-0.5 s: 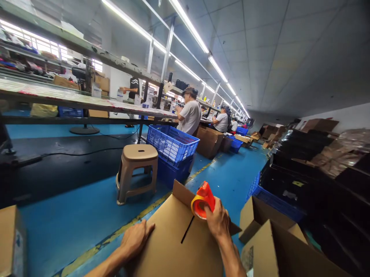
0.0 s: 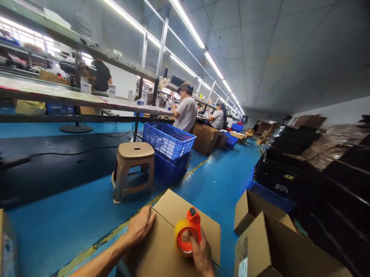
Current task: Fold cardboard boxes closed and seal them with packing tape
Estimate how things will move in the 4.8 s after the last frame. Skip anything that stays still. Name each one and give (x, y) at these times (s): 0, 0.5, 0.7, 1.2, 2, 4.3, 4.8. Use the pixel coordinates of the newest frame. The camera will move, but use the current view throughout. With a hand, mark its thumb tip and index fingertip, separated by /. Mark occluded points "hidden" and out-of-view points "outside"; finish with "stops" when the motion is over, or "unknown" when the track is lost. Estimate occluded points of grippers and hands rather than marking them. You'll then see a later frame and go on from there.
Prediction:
brown cardboard box: (171, 242) (172, 245) (169, 243) (167, 246) (166, 248) (163, 243) (164, 245)
orange tape dispenser with tape roll: (188, 232) (186, 225) (185, 222) (189, 231) (188, 230) (178, 229) (177, 226)
left hand: (155, 212)/(153, 208) (158, 209)/(156, 209) (158, 210)/(156, 211) (167, 220)/(170, 222) (182, 222)/(177, 226) (155, 207)/(150, 218) (151, 206)/(153, 196)

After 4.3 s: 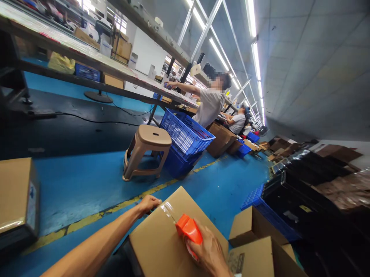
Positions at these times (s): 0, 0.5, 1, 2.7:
brown cardboard box: (172, 240) (173, 243) (182, 249) (205, 242)
orange tape dispenser with tape roll: (189, 231) (189, 228) (209, 248) outside
left hand: (166, 199)/(159, 207) (163, 197)/(165, 187) (170, 229)/(180, 208) (206, 275)/(225, 261)
right hand: (193, 238)/(192, 220) (191, 237)/(193, 216) (210, 262)/(205, 233) outside

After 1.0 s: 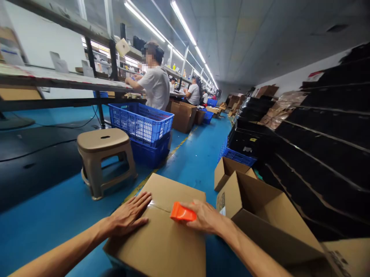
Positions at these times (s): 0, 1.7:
brown cardboard box: (162, 229) (180, 210)
orange tape dispenser with tape roll: (183, 213) (213, 244)
left hand: (146, 221)/(152, 197) (191, 232)/(201, 213)
right hand: (185, 223)/(178, 203) (221, 249)/(216, 242)

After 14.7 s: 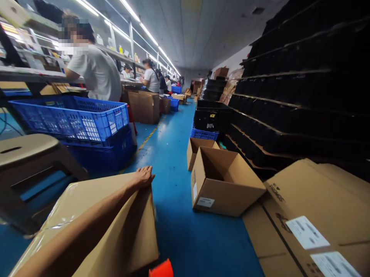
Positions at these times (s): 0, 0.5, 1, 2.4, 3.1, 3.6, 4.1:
brown cardboard box: hidden (98, 225) (103, 212) (114, 211) (112, 211) (109, 213) (97, 220)
orange tape dispenser with tape roll: hidden hidden hidden (187, 263) (184, 254) (184, 255) (144, 225)

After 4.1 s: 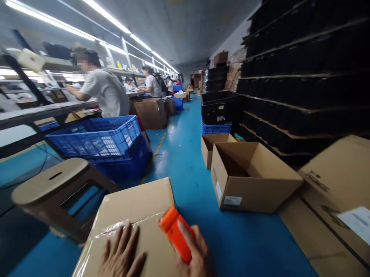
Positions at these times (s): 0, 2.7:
left hand: (137, 252)/(136, 228) (189, 248)/(194, 245)

